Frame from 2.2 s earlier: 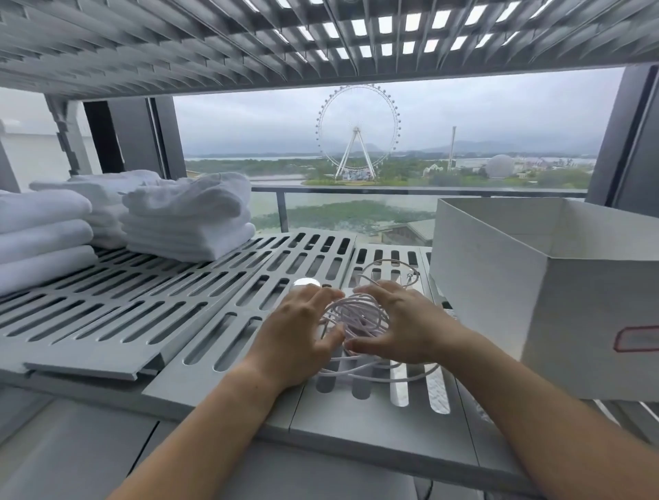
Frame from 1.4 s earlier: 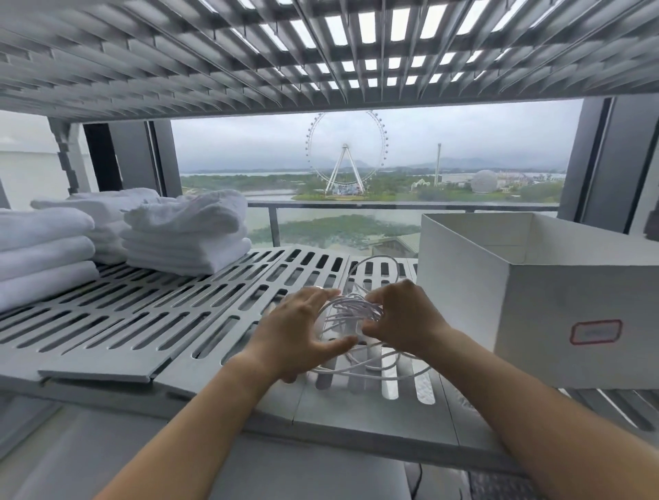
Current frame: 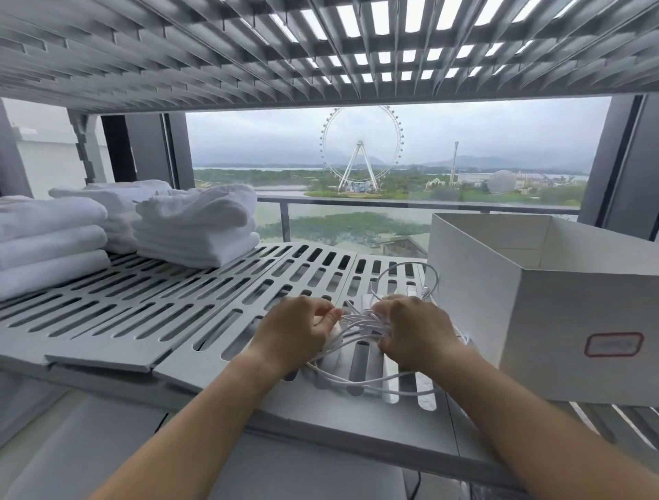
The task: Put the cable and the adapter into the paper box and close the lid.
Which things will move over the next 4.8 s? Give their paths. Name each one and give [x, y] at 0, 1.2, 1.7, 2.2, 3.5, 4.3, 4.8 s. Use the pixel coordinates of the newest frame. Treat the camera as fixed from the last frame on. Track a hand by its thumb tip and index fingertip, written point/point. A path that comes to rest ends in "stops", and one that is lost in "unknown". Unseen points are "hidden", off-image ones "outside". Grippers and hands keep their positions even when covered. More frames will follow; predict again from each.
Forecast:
white cable with adapter: [360, 332] [352, 338] [359, 336] [379, 340] [374, 354] [503, 211] [588, 222]
left hand: [341, 306]/[340, 306] [333, 337]/[349, 326] [335, 324]/[346, 313] [355, 346]/[366, 332] [353, 341]/[366, 320] [455, 211]/[478, 184] [554, 234]/[584, 216]
right hand: [381, 328]/[370, 319] [352, 332]/[356, 313] [347, 342]/[356, 311] [375, 343]/[373, 324] [397, 318]/[360, 311] [513, 195]/[476, 165] [598, 220]/[562, 197]

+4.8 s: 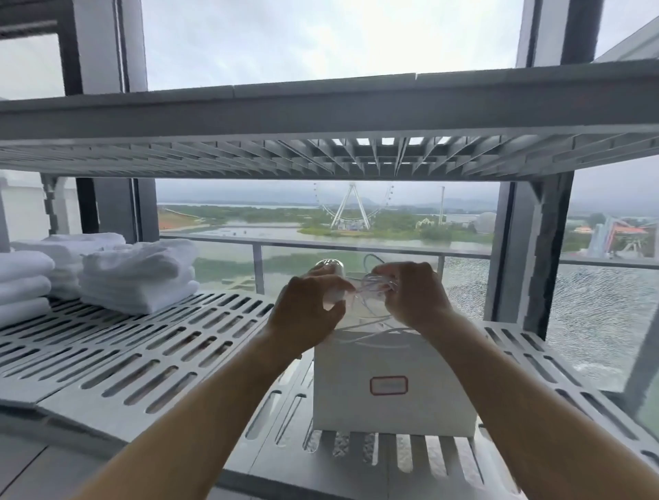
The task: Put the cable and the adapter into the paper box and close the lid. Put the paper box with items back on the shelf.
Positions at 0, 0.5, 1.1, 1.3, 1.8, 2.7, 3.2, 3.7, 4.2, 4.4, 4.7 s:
white cable with adapter: [362, 294] [365, 250] [376, 312] [373, 319] [386, 328] hidden hidden hidden hidden hidden hidden
white paper box with red-bordered label: [393, 361] [393, 361] [393, 361] [393, 361] [393, 361] [388, 353] [374, 380] outside hidden hidden hidden
left hand: [341, 301]/[357, 290] [333, 251]/[347, 238] [358, 294]/[372, 290] [367, 301]/[379, 299] [369, 292]/[375, 293] [395, 364]/[379, 332] [372, 411]/[362, 368] outside unknown
right hand: [390, 289]/[369, 271] [392, 237]/[377, 217] [381, 326]/[376, 307] [375, 313]/[374, 303] [397, 307]/[389, 312] [402, 364]/[409, 336] [399, 413]/[407, 374] outside unknown

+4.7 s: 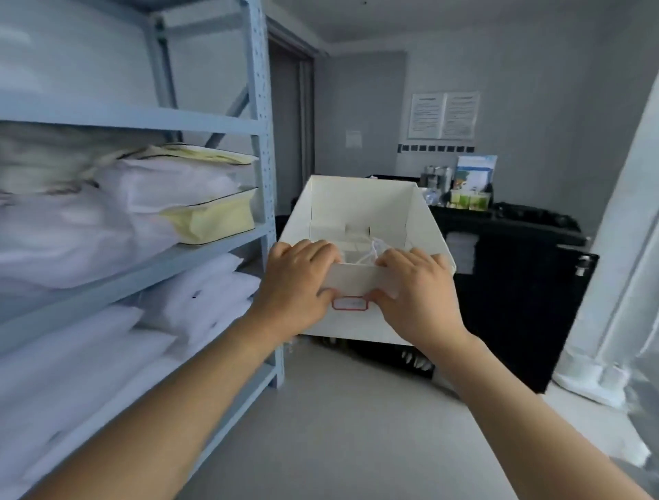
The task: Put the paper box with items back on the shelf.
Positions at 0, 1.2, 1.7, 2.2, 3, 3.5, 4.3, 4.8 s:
white cable with adapter: [369, 254] outside outside outside hidden hidden hidden hidden
white paper box with red-bordered label: [361, 260] outside outside outside hidden hidden hidden hidden
left hand: [335, 293]/[331, 267] outside outside outside unknown
right hand: [376, 298]/[384, 274] outside outside outside unknown

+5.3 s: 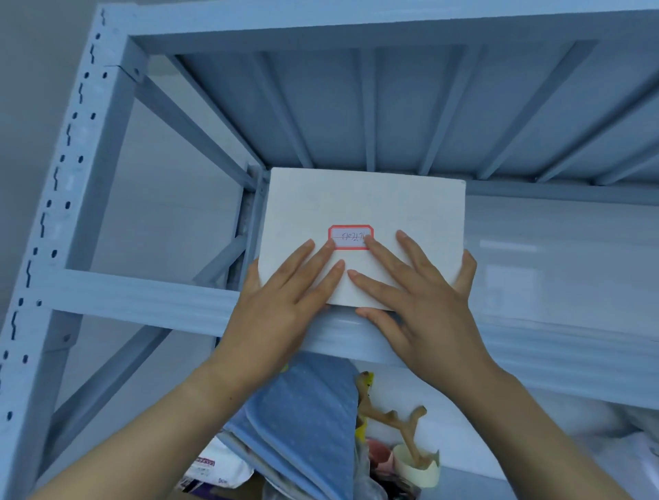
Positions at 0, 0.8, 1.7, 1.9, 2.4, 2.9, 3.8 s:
white paper box with red-bordered label: [360, 241] [222, 232] [211, 236] [210, 236] [185, 237] [189, 235] [152, 229]
left hand: [297, 311]/[333, 258] [180, 279]/[202, 254] [188, 276]/[217, 248] [190, 285]/[214, 254] [186, 242]/[198, 210] [207, 208]/[215, 183] [180, 223]/[186, 185]
right hand: [360, 305]/[351, 273] [216, 282]/[215, 260] [241, 267]/[271, 227] [242, 266]/[265, 233] [204, 245]/[228, 198] [203, 247]/[223, 198] [165, 247]/[202, 196]

